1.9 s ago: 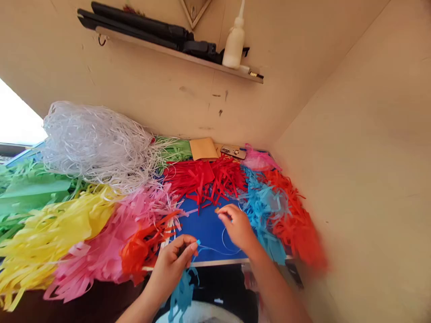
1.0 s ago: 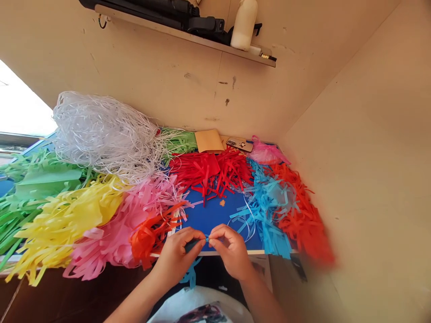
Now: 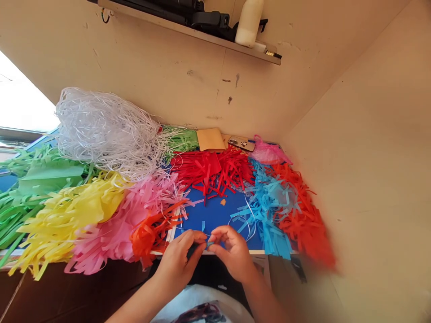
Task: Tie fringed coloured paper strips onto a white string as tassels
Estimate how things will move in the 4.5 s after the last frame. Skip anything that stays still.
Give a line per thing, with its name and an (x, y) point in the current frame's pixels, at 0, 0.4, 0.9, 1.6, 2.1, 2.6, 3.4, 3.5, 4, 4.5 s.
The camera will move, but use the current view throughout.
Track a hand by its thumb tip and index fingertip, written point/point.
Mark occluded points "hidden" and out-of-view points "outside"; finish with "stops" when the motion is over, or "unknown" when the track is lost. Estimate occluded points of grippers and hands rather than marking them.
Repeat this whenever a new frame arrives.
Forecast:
blue fringed paper tassel: (204, 245) (198, 254) (188, 228) (191, 231) (191, 276) (190, 266) (188, 277) (189, 279) (105, 225) (102, 227)
length of white string: (251, 229) (251, 229) (251, 229) (251, 229) (236, 233) (210, 232) (207, 231) (210, 231) (196, 243) (205, 268)
left hand: (203, 242)/(206, 242) (211, 254)/(212, 246) (203, 245)/(209, 246) (203, 249)/(210, 250) (208, 246)/(204, 249) (203, 231)/(198, 226) (206, 241)/(202, 238) (207, 242)/(202, 241) (173, 223)/(180, 206) (199, 235)/(205, 223)
right hand: (210, 245)/(210, 236) (209, 249)/(212, 248) (212, 243)/(208, 245) (212, 245)/(207, 249) (247, 202)/(246, 201) (209, 237)/(210, 242) (205, 243)/(206, 231) (202, 241)/(201, 235) (226, 222)/(222, 222) (221, 163)/(219, 166)

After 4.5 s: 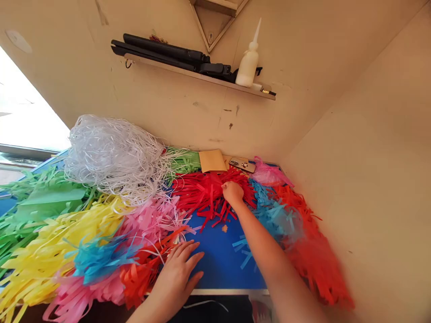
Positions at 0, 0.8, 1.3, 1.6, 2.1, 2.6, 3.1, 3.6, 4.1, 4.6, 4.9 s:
red fringed paper strip: (215, 187) (221, 189) (181, 219) (200, 231) (211, 242) (217, 255) (207, 245) (215, 255) (216, 248) stops
left hand: (201, 269)/(206, 254) (209, 193)/(216, 181) (154, 235)/(168, 226) (194, 253)/(194, 229) (189, 248)/(205, 233) (200, 258)/(210, 251) (182, 247)/(195, 241) (207, 268)/(216, 259) (205, 239)/(200, 245) (205, 240)/(201, 239) (208, 249)/(213, 249)
right hand: (223, 185)/(222, 188) (223, 202)/(218, 198) unknown

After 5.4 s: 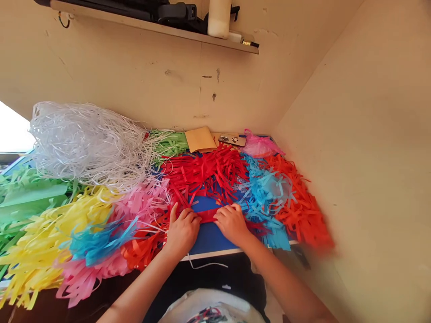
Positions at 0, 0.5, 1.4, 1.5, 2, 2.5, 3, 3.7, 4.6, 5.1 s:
red fringed paper strip: (207, 216) (207, 214) (207, 214) (206, 213) (206, 212) (206, 212) (205, 216) (208, 216) (211, 276) (177, 258)
left hand: (198, 219)/(203, 220) (197, 212)/(192, 218) (194, 216)/(196, 220) (193, 215)/(194, 219) (194, 213)/(196, 215) (201, 212)/(202, 215) (191, 219)/(195, 220) (199, 218)/(205, 219) (196, 242)/(201, 240) (178, 235)/(181, 236)
right hand: (214, 221)/(213, 219) (217, 208)/(221, 210) (217, 211)/(218, 214) (219, 209)/(220, 211) (218, 208)/(218, 209) (209, 210)/(209, 210) (218, 213)/(220, 216) (215, 213)/(215, 216) (202, 242)/(206, 244) (204, 193)/(202, 195)

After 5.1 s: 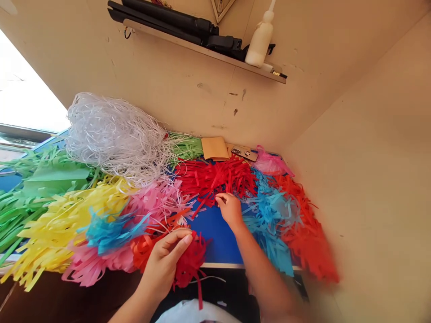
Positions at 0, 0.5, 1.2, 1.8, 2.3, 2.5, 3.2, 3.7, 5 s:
length of white string: (212, 277) (212, 277) (212, 277) (212, 277) (212, 277) (212, 277) (205, 275) (202, 253) (207, 247)
red fringed paper strip: (191, 260) (190, 279) (204, 263) (178, 304) (201, 256) (200, 257) (184, 310) (183, 292) (156, 290)
left hand: (194, 237)/(196, 239) (200, 235)/(199, 242) (205, 250)/(210, 249) (203, 260)/(205, 260) (198, 261)/(205, 263) (201, 261)/(202, 265) (201, 259)/(200, 268) (196, 247)/(196, 245) (170, 240)/(171, 231)
right hand: (215, 200)/(213, 202) (224, 203)/(222, 202) (210, 248)/(211, 242) (206, 260)/(209, 262) (209, 257)/(204, 261) (210, 259)/(206, 262) (212, 268)/(209, 267) (212, 242)/(207, 251) (239, 227)/(238, 230)

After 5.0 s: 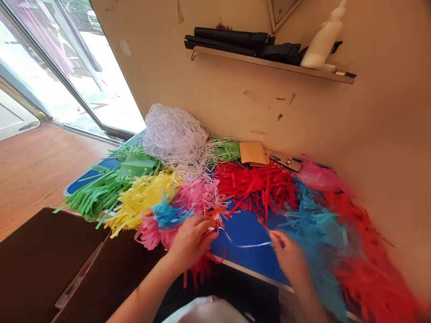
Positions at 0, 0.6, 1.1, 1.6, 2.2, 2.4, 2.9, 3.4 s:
blue fringed paper tassel: (170, 214) (183, 228) (196, 234) (195, 224) (191, 206) (186, 205) (184, 194) (184, 194)
length of white string: (242, 246) hidden hidden hidden (236, 223) stops
red fringed paper strip: (201, 266) (204, 273) (210, 278) (203, 269) (197, 237) (199, 239) (185, 227) (181, 222)
pink fringed paper strip: hidden hidden (186, 199) (188, 195) (199, 170) (198, 172) (212, 156) (260, 201)
pile of pink fringed paper: (189, 203) (189, 203) (189, 203) (172, 209) (197, 173) (195, 177) (199, 171) (199, 171)
left hand: (209, 229)/(211, 221) (211, 241)/(214, 235) (210, 246)/(219, 230) (206, 237)/(208, 224) (193, 207)/(195, 195) (202, 215)/(203, 206) (197, 213)/(204, 205) (227, 232)/(232, 226)
right hand: (277, 235)/(275, 238) (220, 209)/(215, 200) (198, 186)/(194, 187) (200, 188)/(202, 180) (209, 176)/(206, 167) (202, 177)/(201, 176) (224, 141)/(224, 148) (278, 203)/(275, 210)

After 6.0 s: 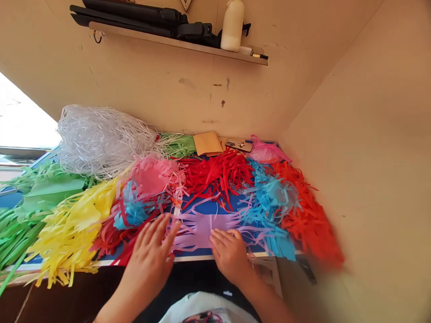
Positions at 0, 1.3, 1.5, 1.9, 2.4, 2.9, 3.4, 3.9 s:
pink fringed paper strip: (207, 231) (216, 225) (210, 226) (210, 221) (208, 220) (208, 220) (207, 219) (212, 217)
left hand: (172, 248)/(185, 224) (200, 221)/(203, 223) (202, 233)/(204, 229) (198, 224)/(204, 224) (198, 217)/(195, 223) (198, 219)/(203, 221) (199, 220)/(202, 223) (203, 219)/(206, 220)
right hand: (214, 244)/(205, 238) (228, 218)/(226, 215) (220, 233)/(216, 231) (218, 230)/(218, 225) (221, 217)/(224, 223) (217, 222)/(217, 221) (214, 219)/(213, 222) (219, 218)/(220, 221)

